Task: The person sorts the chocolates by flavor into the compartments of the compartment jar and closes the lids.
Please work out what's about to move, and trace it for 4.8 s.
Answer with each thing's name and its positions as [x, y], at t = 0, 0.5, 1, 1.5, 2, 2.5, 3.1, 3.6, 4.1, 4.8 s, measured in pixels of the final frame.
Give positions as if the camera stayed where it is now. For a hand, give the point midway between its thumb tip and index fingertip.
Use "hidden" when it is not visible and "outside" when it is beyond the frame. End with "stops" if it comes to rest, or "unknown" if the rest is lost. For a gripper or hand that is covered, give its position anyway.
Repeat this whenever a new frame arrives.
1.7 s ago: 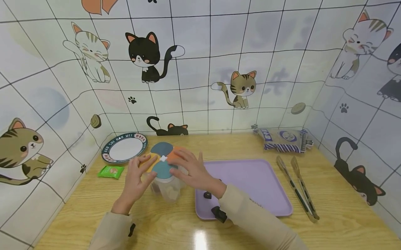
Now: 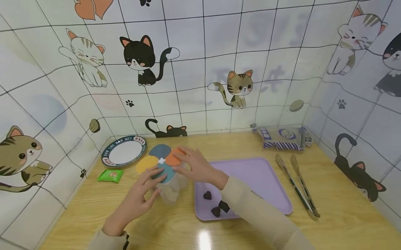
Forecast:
metal tongs: [298, 186] [298, 186] [298, 186] [298, 186] [298, 186] [298, 186] [299, 185] [281, 178] [269, 208] [267, 203]
dark heart-shaped chocolate: hidden hidden hidden hidden hidden [246, 207] [246, 207] [246, 207] [246, 207] [244, 198]
left hand: [165, 182] [159, 178] [159, 176] [156, 171] stops
right hand: [176, 162] [172, 183] [169, 176] [170, 165] [192, 163] [295, 190] [302, 191] [295, 184] [286, 213] [282, 209]

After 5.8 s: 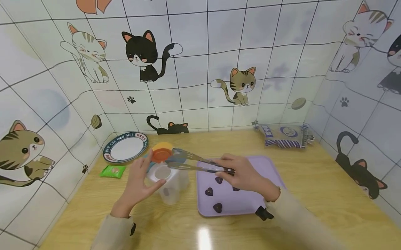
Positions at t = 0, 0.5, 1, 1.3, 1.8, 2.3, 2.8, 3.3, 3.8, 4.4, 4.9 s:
metal tongs: [200, 165] [255, 184] [258, 188] [252, 182] [197, 165] [193, 161] [223, 169] [237, 179] [239, 182] [231, 174] [200, 162]
dark heart-shaped chocolate: [236, 188] [236, 188] [236, 184] [231, 177] [172, 162] [166, 176] hidden hidden hidden hidden hidden
dark heart-shaped chocolate: [219, 180] [219, 180] [219, 180] [219, 180] [219, 180] [219, 180] [219, 180] [219, 180] [221, 176] [212, 168] [178, 157]
right hand: [218, 169] [268, 186] [271, 192] [266, 187] [217, 170] [210, 165] [235, 172] [250, 182] [251, 185] [246, 179] [218, 168]

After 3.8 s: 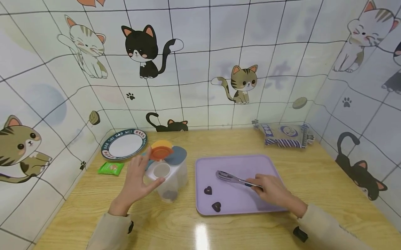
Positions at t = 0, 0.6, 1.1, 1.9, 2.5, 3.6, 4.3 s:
metal tongs: [239, 181] [231, 173] [201, 161] [190, 166] [231, 189] [221, 171] [181, 169]
dark heart-shaped chocolate: [221, 175] [212, 168] [178, 156] [164, 163] hidden hidden hidden
dark heart-shaped chocolate: [208, 190] [208, 190] [208, 190] [208, 190] [208, 190] [199, 165] [161, 174]
right hand: [251, 184] [246, 178] [218, 167] [207, 171] [245, 190] [236, 178] [198, 174]

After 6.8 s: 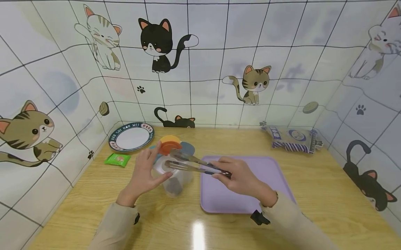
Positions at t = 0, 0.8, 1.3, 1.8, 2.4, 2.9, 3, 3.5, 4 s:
metal tongs: [197, 166] [289, 175] [311, 187] stops
right hand: [215, 171] [301, 182] [316, 194] [303, 178] [188, 155] [178, 154] [178, 155] [174, 161] unknown

